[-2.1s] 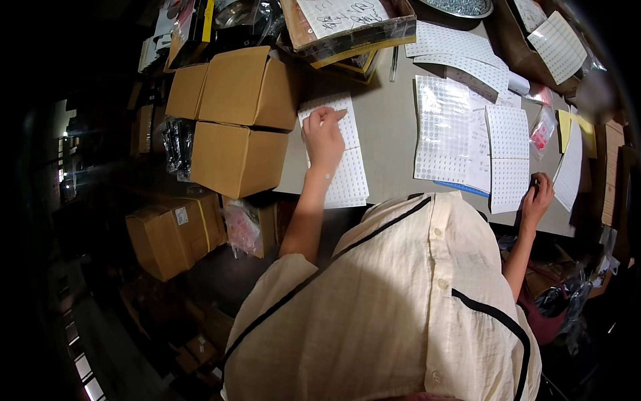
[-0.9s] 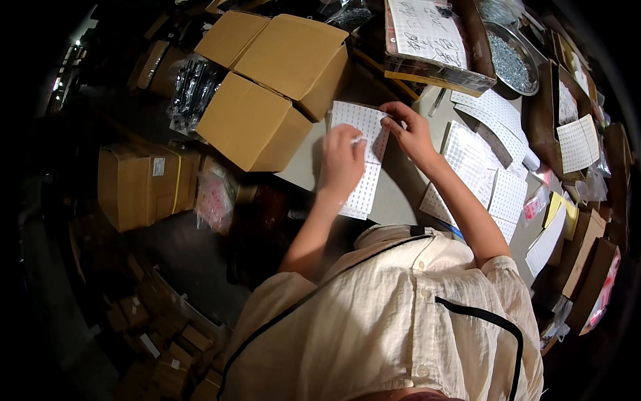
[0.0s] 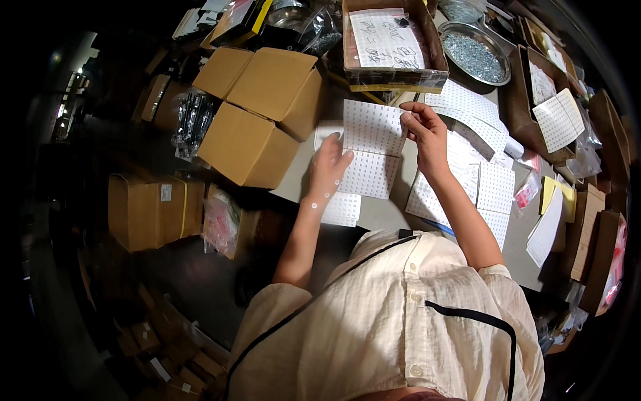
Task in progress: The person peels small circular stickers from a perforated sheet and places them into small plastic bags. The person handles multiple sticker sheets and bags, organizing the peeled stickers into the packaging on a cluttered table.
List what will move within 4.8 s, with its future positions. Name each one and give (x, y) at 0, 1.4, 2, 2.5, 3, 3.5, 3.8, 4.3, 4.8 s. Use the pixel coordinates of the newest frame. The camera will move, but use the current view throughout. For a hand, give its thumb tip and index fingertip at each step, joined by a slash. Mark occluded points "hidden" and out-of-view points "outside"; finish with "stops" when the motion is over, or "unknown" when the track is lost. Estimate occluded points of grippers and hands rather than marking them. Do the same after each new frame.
white numbered sticker sheet: (371, 150) (410, 179) (435, 194) (446, 208) (450, 210) (445, 210) stops
left hand: (351, 154)/(338, 134) (395, 145)/(408, 146) (432, 183)/(437, 168) (452, 199)/(453, 182) (459, 205)/(459, 188) (437, 189)/(446, 186) (439, 187)/(449, 186) (455, 192)/(461, 189) (452, 194)/(461, 193)
right hand: (405, 115)/(402, 107) (457, 152)/(460, 127) (480, 178)/(488, 149) (498, 182)/(501, 160) (510, 180)/(510, 164) (499, 184)/(503, 164) (501, 185)/(505, 165) (467, 200)/(478, 189) (472, 198)/(479, 192)

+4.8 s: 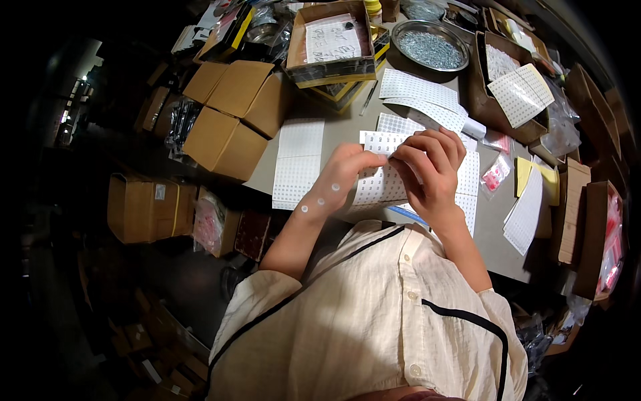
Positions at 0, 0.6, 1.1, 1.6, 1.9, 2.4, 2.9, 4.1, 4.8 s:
white numbered sticker sheet: (382, 180) (386, 167) (387, 175) (384, 177) (385, 178) (382, 178) (394, 172) (384, 181) (407, 162)
left hand: (378, 159)/(392, 161) (376, 150)/(390, 154) (381, 150)/(394, 150) (384, 159)/(397, 160) (387, 163)/(395, 163) (382, 149)/(393, 153) (395, 162)/(387, 156) (391, 148)/(397, 142) (407, 136)/(403, 143)
right hand: (403, 163)/(403, 152) (366, 196)/(366, 187) (411, 157)/(413, 146) (407, 158)/(408, 151) (407, 158)/(409, 151) (400, 169)/(401, 161) (377, 191)/(376, 182) (401, 180)/(404, 171) (375, 194)/(364, 185)

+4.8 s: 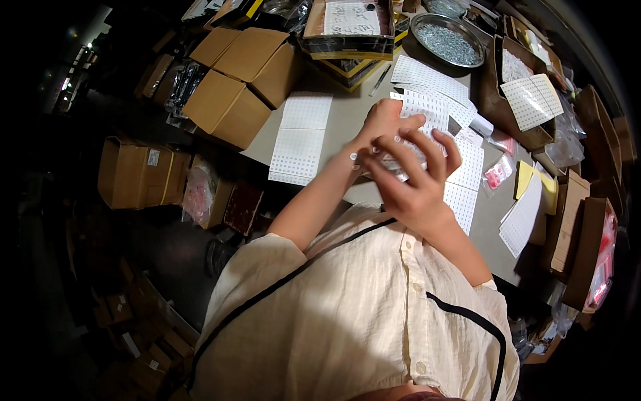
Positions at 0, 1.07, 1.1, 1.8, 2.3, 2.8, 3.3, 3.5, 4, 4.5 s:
white numbered sticker sheet: (415, 145) (399, 164) (398, 164) (396, 166) (398, 168) (397, 163) (393, 172) (394, 172) (389, 173) (378, 173)
left hand: (419, 119)/(413, 126) (407, 146)/(412, 142) (407, 147)/(411, 143) (403, 154)/(410, 144) (402, 158)/(410, 148) (404, 147)/(411, 141) (397, 160)/(405, 151) (399, 158)/(406, 149) (387, 147)/(392, 148) (378, 149)/(363, 152)
right hand: (383, 170)/(374, 157) (428, 152)/(436, 141) (427, 153)/(436, 143) (431, 156)/(437, 148) (431, 158)/(437, 147) (437, 158)/(440, 149) (428, 162)/(436, 136) (432, 161)/(443, 131) (422, 158)/(431, 125) (414, 152)/(416, 122)

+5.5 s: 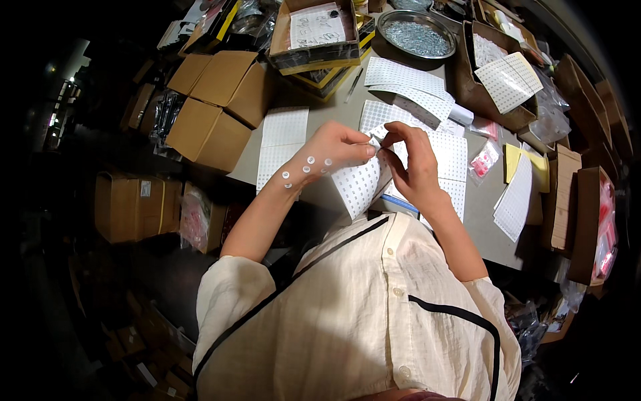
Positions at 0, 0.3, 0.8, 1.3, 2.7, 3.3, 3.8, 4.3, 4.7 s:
white numbered sticker sheet: (361, 180) (360, 179) (367, 181) (373, 181) (352, 183) (356, 182) (367, 192) (355, 187) (351, 190)
left hand: (373, 153)/(373, 156) (373, 147)/(376, 152) (377, 137)/(384, 137) (385, 139)/(387, 137) (365, 157)/(362, 161) (367, 156)/(369, 156) (376, 161)/(377, 154) (364, 164)/(366, 163) (370, 160)/(365, 167)
right hand: (393, 154)/(390, 127) (390, 151)/(389, 132) (368, 150)/(367, 119) (363, 147)/(363, 130) (381, 154)/(384, 145) (380, 154)/(386, 148) (358, 141)/(366, 134) (390, 160)/(391, 148) (382, 163)/(382, 152)

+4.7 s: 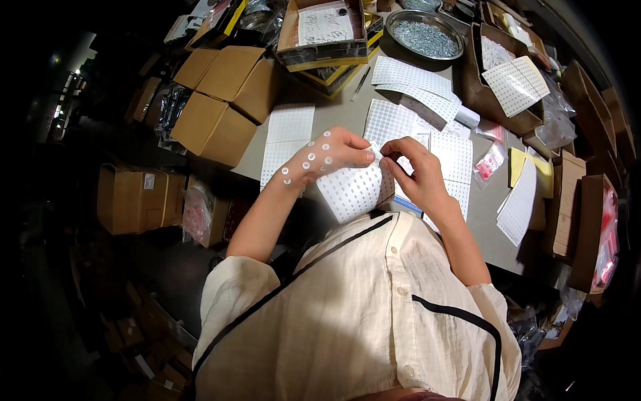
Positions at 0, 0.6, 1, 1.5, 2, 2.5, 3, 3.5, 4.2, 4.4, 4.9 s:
white numbered sticker sheet: (356, 188) (357, 188) (358, 188) (355, 181) (353, 176) (309, 166) (308, 172) (309, 171) (300, 176) (294, 176) (308, 175)
stack of white sticker sheets: (452, 179) (452, 179) (452, 179) (452, 179) (452, 179) (452, 179) (443, 181) (442, 181) (371, 146) (378, 150) (360, 130)
glossy plastic-wrapped sticker sheets: (386, 126) (386, 126) (386, 126) (386, 126) (386, 126) (386, 126) (386, 126) (386, 126) (330, 139) (336, 144) (336, 144)
left hand: (375, 159)/(370, 166) (375, 160)/(371, 166) (374, 135)/(372, 148) (390, 130)/(398, 130) (366, 140)/(367, 144) (304, 119)/(305, 115) (304, 127)/(302, 132) (304, 128)/(304, 132) (286, 130)/(287, 131) (277, 134)/(281, 134) (305, 125)/(309, 126)
right hand: (387, 162)/(388, 152) (392, 163)/(394, 156) (367, 179)/(369, 170) (335, 156)/(332, 128) (383, 180)/(385, 173) (346, 172)/(347, 173) (435, 190)/(479, 174) (453, 182)/(465, 171) (384, 137)/(393, 126) (411, 156)/(417, 146) (491, 187)/(495, 181)

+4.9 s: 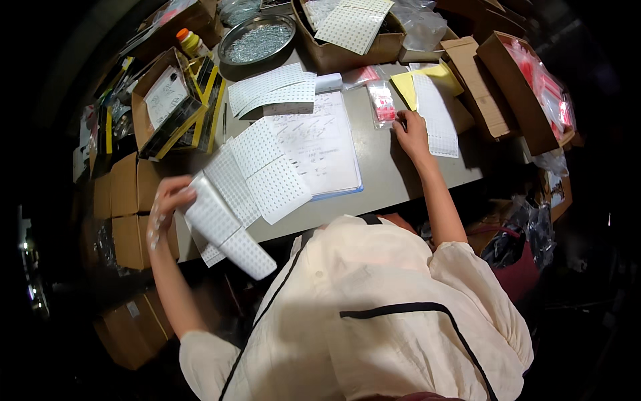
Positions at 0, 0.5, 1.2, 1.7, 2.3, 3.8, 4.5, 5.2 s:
white numbered sticker sheet: (226, 231) (274, 173) (267, 170) stops
bundle of small clear zip bags with red strips: (382, 103) (385, 109) (364, 165) (368, 135) (372, 96) (361, 121) (352, 119) (352, 141)
single small clear zip bag: hidden hidden hidden hidden hidden (341, 122) (329, 122) (189, 269)
left hand: (192, 196)/(199, 192) (269, 122)/(266, 117) (360, 150)/(357, 158) (363, 140)/(358, 144) (355, 110)/(344, 104) (351, 126)/(341, 117) (321, 132)/(318, 132) (204, 294)/(204, 291)
right hand: (396, 124)/(397, 116) (384, 130)/(383, 125) (366, 150)/(370, 152) (383, 131)/(372, 126) (372, 106)/(365, 95) (366, 121)/(353, 116) (373, 116)/(354, 104) (362, 130)/(355, 131)

